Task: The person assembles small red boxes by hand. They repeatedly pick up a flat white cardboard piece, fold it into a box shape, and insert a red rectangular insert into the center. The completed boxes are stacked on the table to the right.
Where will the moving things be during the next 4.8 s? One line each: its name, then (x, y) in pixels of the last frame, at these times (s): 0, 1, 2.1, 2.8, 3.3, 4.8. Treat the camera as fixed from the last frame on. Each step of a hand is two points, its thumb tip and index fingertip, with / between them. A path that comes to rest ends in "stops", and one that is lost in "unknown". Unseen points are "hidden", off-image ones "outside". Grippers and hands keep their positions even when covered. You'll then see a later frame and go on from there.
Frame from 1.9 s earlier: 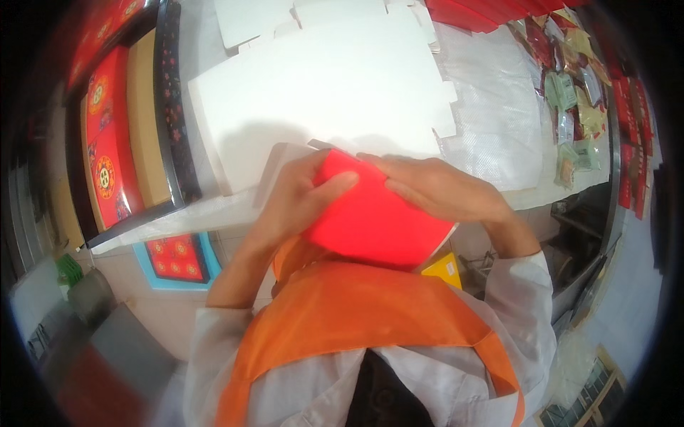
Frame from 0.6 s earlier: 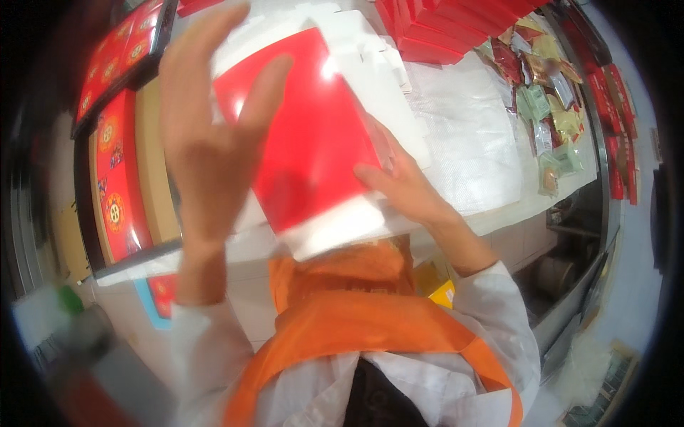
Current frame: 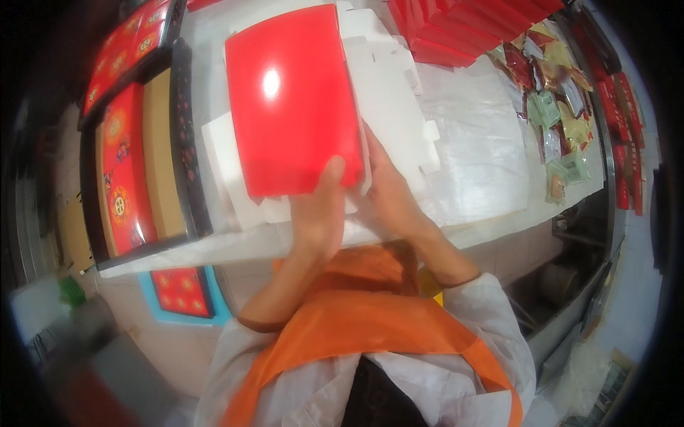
red cardboard box: (294, 105) (301, 107) (292, 112) (307, 114) (308, 120) (359, 235)
left hand: (338, 159)/(325, 138) (344, 168)/(323, 138) (343, 174)/(336, 157) (351, 177)/(346, 154) (351, 179)/(351, 160) (320, 201)/(298, 187)
right hand: (361, 162)/(361, 119) (372, 151)/(364, 122) (360, 171)/(362, 130) (376, 169)/(370, 134) (365, 180)/(371, 137) (402, 181)/(399, 171)

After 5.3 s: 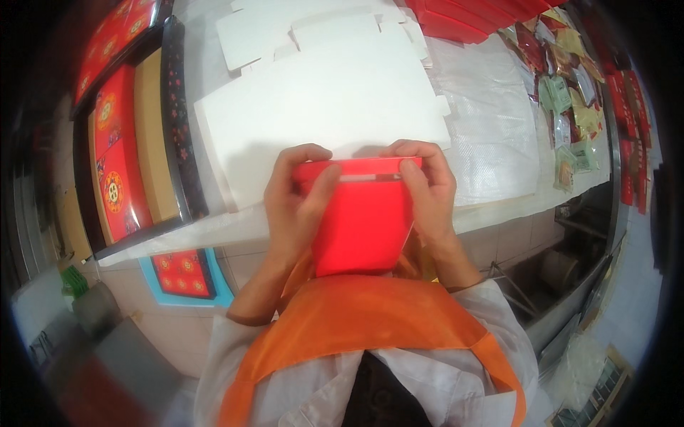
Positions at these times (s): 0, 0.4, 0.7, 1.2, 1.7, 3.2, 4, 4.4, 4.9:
red cardboard box: (361, 216) (360, 218) (359, 218) (364, 217) (358, 215) (316, 134) (334, 134) (333, 134) (376, 153)
silver snack packet: (561, 130) (561, 130) (561, 130) (561, 130) (561, 130) (552, 151) (445, 91) (414, 103) hidden
left hand: (332, 173)/(322, 156) (323, 177)/(321, 163) (324, 178)/(328, 164) (322, 177)/(332, 169) (312, 179)/(304, 176) (247, 148)/(236, 129) (267, 148)/(257, 135) (268, 149)/(257, 133) (328, 224)/(308, 192)
right hand: (401, 164)/(399, 152) (405, 161)/(395, 163) (413, 157)/(398, 161) (412, 158)/(398, 165) (397, 183)/(394, 149) (572, 151)/(567, 147) (477, 89)/(470, 76) (425, 112)/(412, 103) (451, 121)/(455, 95)

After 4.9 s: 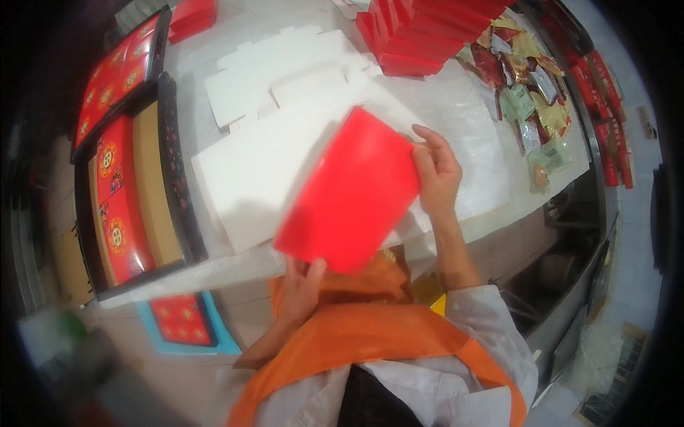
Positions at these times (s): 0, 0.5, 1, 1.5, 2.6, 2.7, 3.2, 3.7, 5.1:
red cardboard box: (351, 192) (327, 260) (326, 251) (329, 254) (333, 254) (333, 253) (324, 233) (442, 128) (429, 123)
left hand: (316, 260)/(296, 233) (293, 253)/(287, 235) (297, 238)/(278, 222) (298, 234)/(299, 228) (299, 239)/(298, 237) (296, 238)/(295, 231) (305, 259)/(282, 228) (301, 200)/(285, 168) (206, 192)/(197, 194)
right hand: (412, 154)/(413, 130) (364, 215)/(363, 219) (362, 220)/(363, 206) (365, 209)/(359, 207) (367, 216)/(347, 225) (369, 219)/(347, 218) (368, 270)/(377, 224) (478, 145)/(475, 133) (400, 148)/(408, 119)

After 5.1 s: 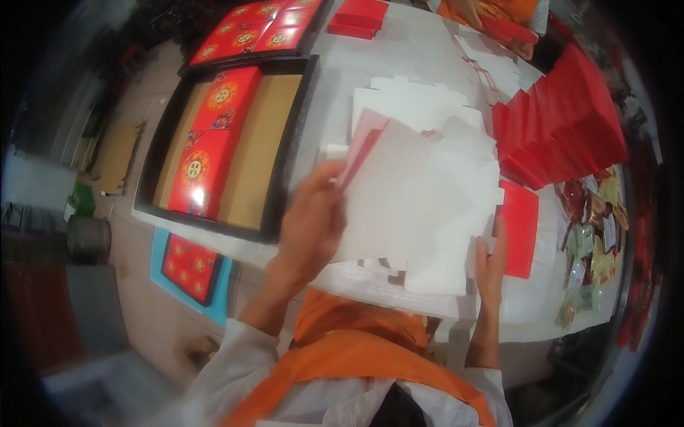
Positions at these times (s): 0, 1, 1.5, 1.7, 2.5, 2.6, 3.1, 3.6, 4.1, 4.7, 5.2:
red cardboard box: (417, 203) (422, 228) (417, 285) (411, 284) (410, 297) (409, 298) (411, 297) (410, 298) (409, 301) stops
left hand: (334, 196)/(330, 195) (315, 226)/(319, 201) (395, 256)/(401, 231) (401, 251)/(398, 234) (409, 272)/(406, 261) (411, 272)/(409, 260) (410, 272)/(410, 261) (411, 272)/(411, 261) (414, 275)/(412, 264) (412, 278)/(413, 267) (414, 276)/(416, 270)
right hand: (483, 240)/(500, 219) (515, 268)/(520, 248) (473, 286)/(472, 261) (469, 297)/(463, 270) (440, 266)/(427, 249) (440, 266)/(426, 251) (443, 266)/(424, 257) (439, 266)/(421, 260) (439, 275)/(425, 259) (435, 279)/(420, 262) (434, 288)/(431, 261)

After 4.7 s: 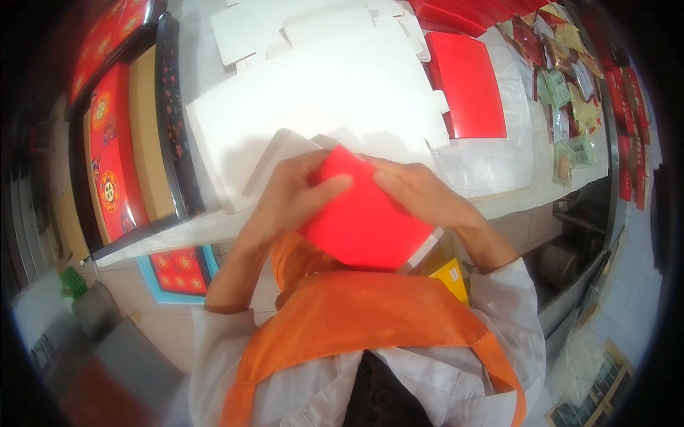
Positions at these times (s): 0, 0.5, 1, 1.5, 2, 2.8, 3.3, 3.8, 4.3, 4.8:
red cardboard box: (366, 211) (363, 213) (361, 215) (333, 171) (345, 56) (289, 78) (287, 82) (292, 82) (287, 91) (287, 91)
left hand: (350, 182)/(349, 168) (349, 179)/(354, 170) (350, 180)/(355, 176) (323, 101)/(316, 92) (361, 165)/(355, 136) (343, 144)/(331, 118) (348, 152)/(339, 129) (342, 149)/(334, 122) (352, 161)/(336, 127) (348, 161)/(340, 139)
right hand: (379, 172)/(355, 159) (383, 184)/(365, 153) (382, 190)/(361, 160) (396, 198)/(384, 135) (383, 108)/(400, 65) (377, 121)/(370, 81) (377, 125)/(364, 92) (372, 148)/(370, 102) (373, 146)/(372, 107) (365, 158)/(368, 115)

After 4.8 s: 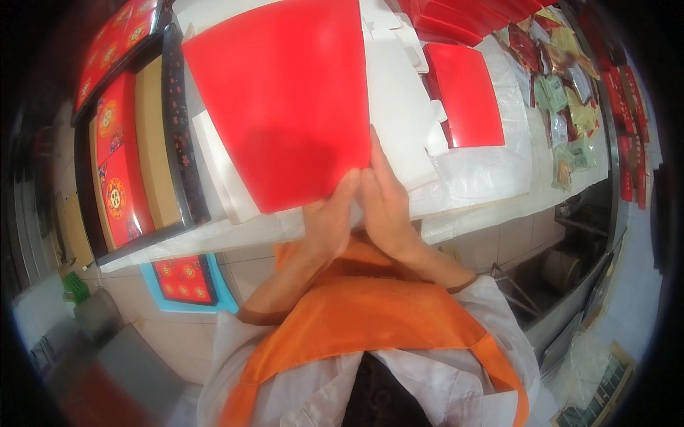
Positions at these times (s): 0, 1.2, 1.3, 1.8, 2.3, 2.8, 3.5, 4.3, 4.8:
red cardboard box: (291, 105) (368, 186) (359, 201) (363, 217) (360, 217) (362, 221) (314, 153) (334, 127) (318, 137)
silver snack packet: (558, 128) (558, 128) (558, 128) (558, 128) (558, 128) (558, 128) (558, 128) (556, 100) (442, 103)
left hand: (350, 172)/(342, 151) (297, 240)/(299, 215) (295, 196)/(286, 165) (313, 189)/(316, 194) (324, 187)/(313, 172) (319, 191)/(321, 190) (235, 129)/(216, 105) (259, 131)/(254, 123) (240, 155)/(238, 145)
right hand: (366, 169)/(368, 128) (410, 174)/(434, 124) (397, 187)/(420, 131) (406, 163)/(391, 174) (399, 169)/(405, 155) (399, 169)/(383, 175) (518, 83)/(524, 72) (579, 119)/(568, 103) (481, 96)/(477, 102)

